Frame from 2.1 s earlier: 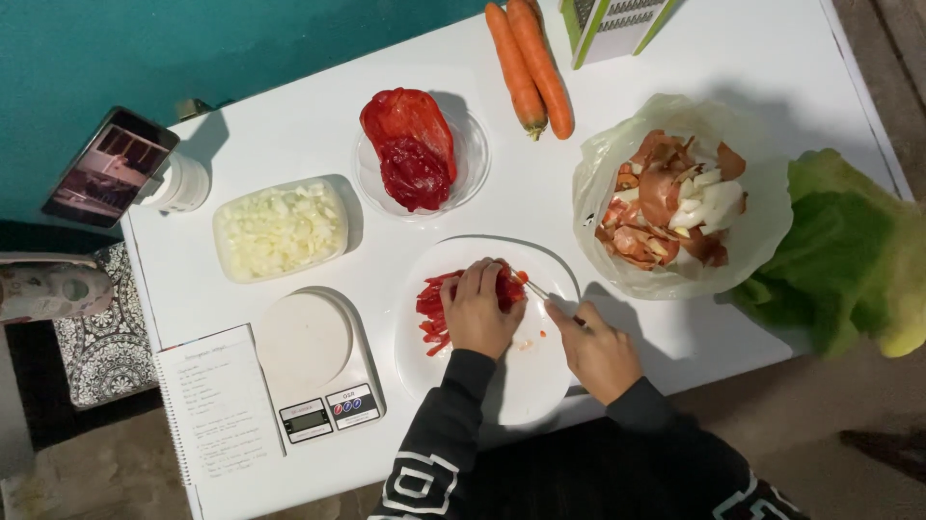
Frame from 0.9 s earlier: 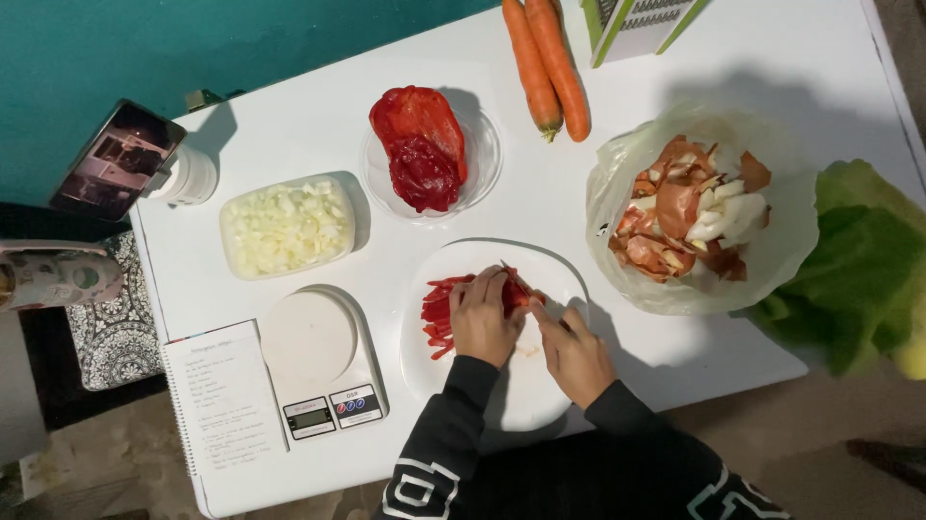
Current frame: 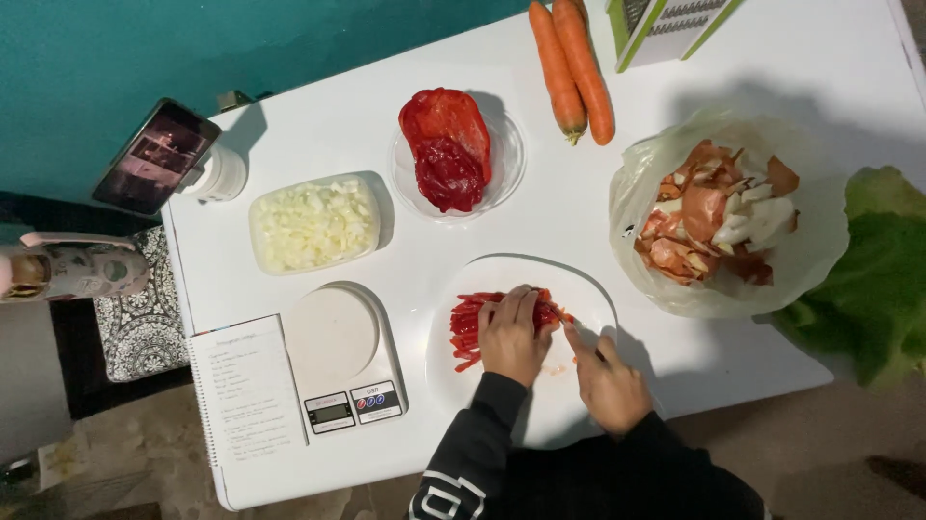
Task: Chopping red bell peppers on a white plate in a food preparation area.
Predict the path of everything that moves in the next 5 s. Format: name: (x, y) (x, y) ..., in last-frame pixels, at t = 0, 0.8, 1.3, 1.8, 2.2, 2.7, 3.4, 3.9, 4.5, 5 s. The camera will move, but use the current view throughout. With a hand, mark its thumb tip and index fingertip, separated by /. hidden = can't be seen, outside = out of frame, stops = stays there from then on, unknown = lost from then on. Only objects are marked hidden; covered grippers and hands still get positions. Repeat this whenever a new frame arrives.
small knife with blue handle: (567, 324) (585, 352) (559, 332) (555, 328) (561, 331) (562, 345) (552, 332) (559, 341) (556, 345) (545, 333)
left hand: (552, 327)/(533, 292) (556, 335)/(527, 297) (547, 328)/(526, 301) (545, 327)/(525, 303) (544, 323)/(524, 301) (541, 327)/(521, 305) (536, 330)/(521, 306) (541, 328)/(522, 305) (534, 330)/(516, 310) (528, 330)/(517, 309)
right hand: (582, 364)/(570, 326) (603, 394)/(591, 364) (572, 367)/(559, 333) (571, 364)/(558, 328) (584, 374)/(568, 338) (574, 380)/(559, 346) (568, 368)/(552, 332) (580, 377)/(563, 341) (565, 377)/(553, 341) (560, 369)/(546, 333)

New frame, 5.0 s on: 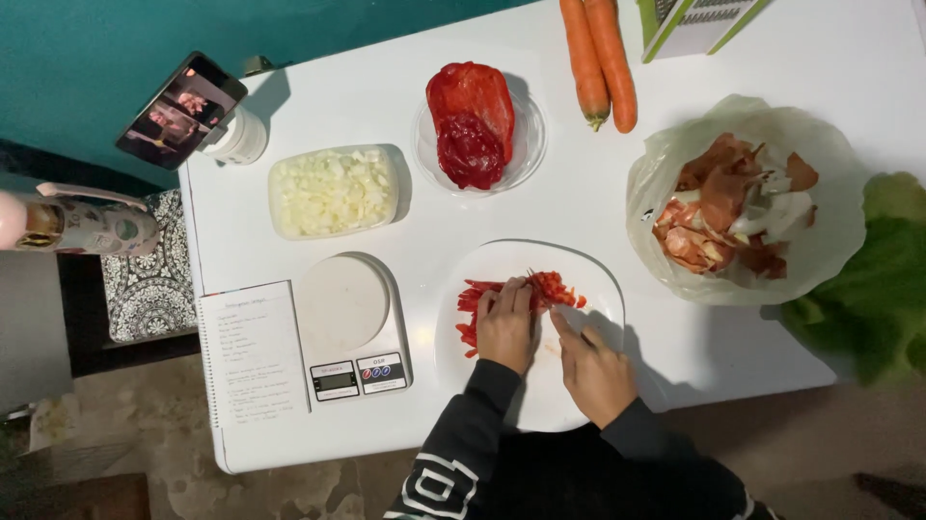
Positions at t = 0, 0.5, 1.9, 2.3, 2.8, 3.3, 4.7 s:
small knife with blue handle: (554, 311) (554, 314) (543, 308) (542, 306) (550, 323) (552, 327) (535, 311)
right hand: (567, 346)/(555, 310) (568, 349)/(557, 311) (558, 348)/(546, 310) (555, 340)/(544, 306) (563, 352)/(548, 315) (563, 358)/(554, 325) (547, 350)/(540, 311)

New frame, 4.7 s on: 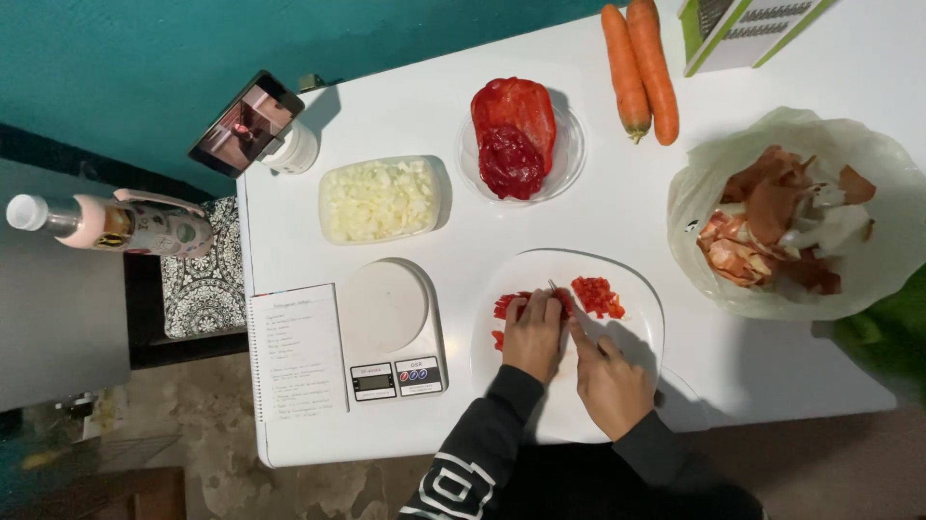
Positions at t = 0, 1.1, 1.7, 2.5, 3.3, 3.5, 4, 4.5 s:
small knife with blue handle: (572, 319) (577, 326) (584, 332) (583, 336) (582, 332) (580, 333) (572, 328) (578, 334)
left hand: (565, 318)/(554, 306) (562, 319)/(552, 298) (564, 324)/(544, 299) (559, 321)/(545, 297) (558, 326)/(544, 291) (550, 323)/(543, 294) (546, 321)/(542, 292) (554, 318)/(545, 293)
right hand: (583, 359)/(576, 319) (592, 366)/(583, 329) (594, 370)/(586, 336) (592, 366)/(582, 337) (590, 363)/(581, 337) (587, 368)/(579, 335) (579, 355)/(572, 323) (588, 362)/(578, 333)

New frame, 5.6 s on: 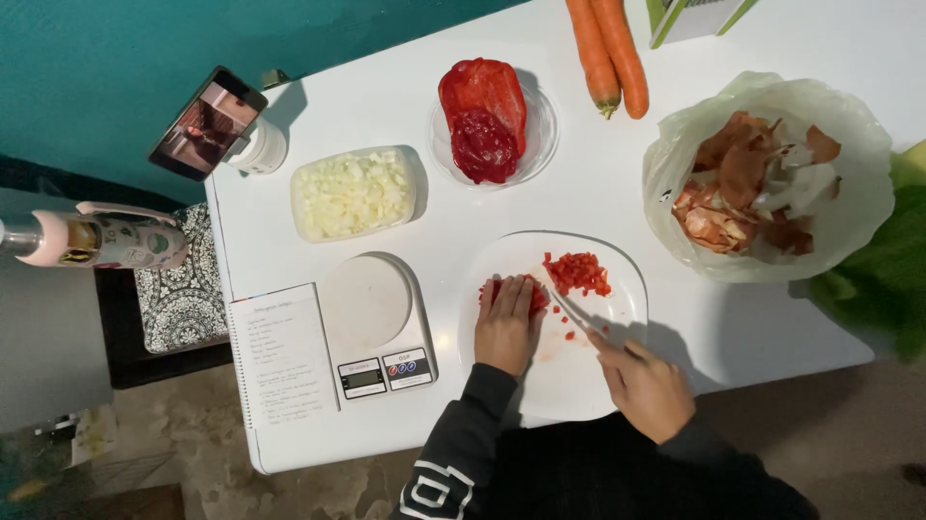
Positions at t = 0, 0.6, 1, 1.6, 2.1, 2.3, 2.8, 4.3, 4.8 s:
small knife with blue handle: (589, 328) (612, 326) (588, 364) (571, 371) (596, 386) (601, 386) (625, 387) (590, 346) (582, 351)
small bunch of long red pepper strips: hidden hidden hidden (536, 323) (548, 341) (546, 339) (548, 344) (550, 366) (550, 365)
left hand: (541, 309)/(526, 279) (522, 342)/(521, 332) (515, 342)/(515, 314) (529, 349)/(529, 319) (536, 362)/(535, 328) (546, 350)/(520, 320) (524, 347)/(530, 316) (525, 323)/(509, 311) (515, 320)/(510, 312)
right hand: (605, 361)/(591, 332) (647, 358)/(622, 328) (603, 382)/(592, 357) (578, 383)/(567, 359) (611, 403)/(602, 377) (617, 403)/(607, 378) (645, 404)/(633, 379) (604, 362)/(596, 360) (600, 368)/(583, 362)

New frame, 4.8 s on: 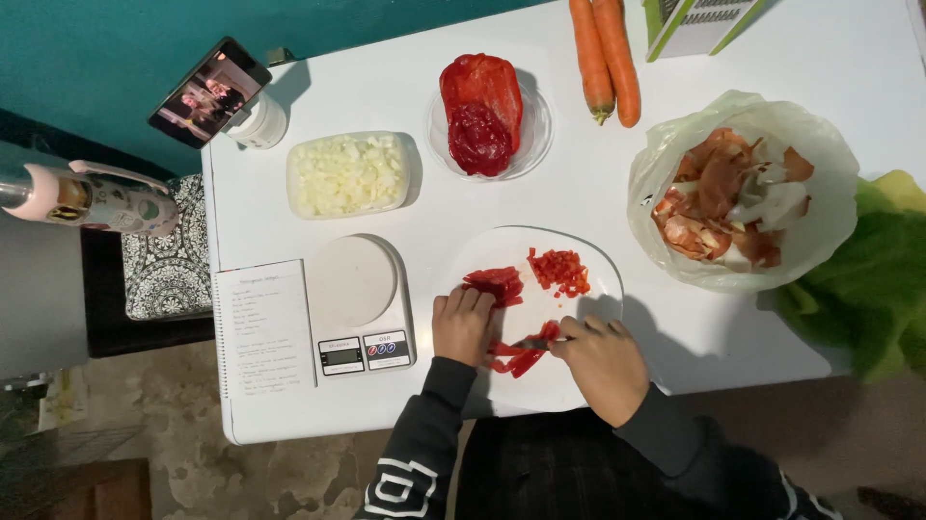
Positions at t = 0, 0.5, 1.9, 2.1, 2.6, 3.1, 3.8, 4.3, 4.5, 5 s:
small knife with blue handle: (556, 341) (567, 322) (544, 299) (541, 298) (533, 292) (546, 305) (539, 303) (541, 306) (554, 317) (535, 314)
left hand: (494, 309)/(490, 300) (501, 313)/(497, 270) (515, 299)/(509, 279) (519, 298)/(507, 282) (518, 294)/(507, 286) (519, 296)/(508, 285) (516, 297)/(507, 288) (515, 298)/(506, 289) (515, 298)/(506, 290) (509, 304)/(502, 297)
right hand: (571, 357)/(556, 352) (592, 351)/(565, 325) (560, 333)/(548, 302) (559, 332)/(545, 301) (559, 326)/(539, 295) (568, 337)/(548, 305) (555, 334)/(542, 303) (564, 338)/(545, 308) (573, 347)/(558, 318) (557, 349)/(540, 315)

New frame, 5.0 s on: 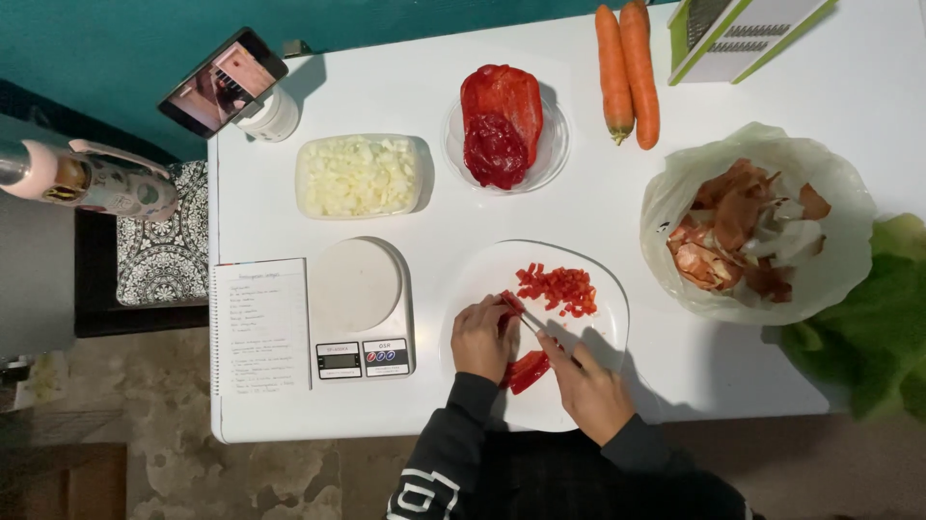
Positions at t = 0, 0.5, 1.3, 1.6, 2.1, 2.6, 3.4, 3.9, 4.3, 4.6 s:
small knife with blue handle: (540, 331) (534, 325) (542, 327) (534, 330) (526, 323) (542, 311) (547, 327) (554, 319) (546, 328) (534, 319)
right hand: (559, 367)/(544, 333) (558, 359)/(536, 324) (565, 363)/(549, 331) (561, 364)/(539, 332) (549, 357)/(530, 321) (566, 345)/(545, 311) (574, 363)/(552, 328) (575, 355)/(558, 320) (570, 369)/(552, 337) (559, 354)/(538, 319)

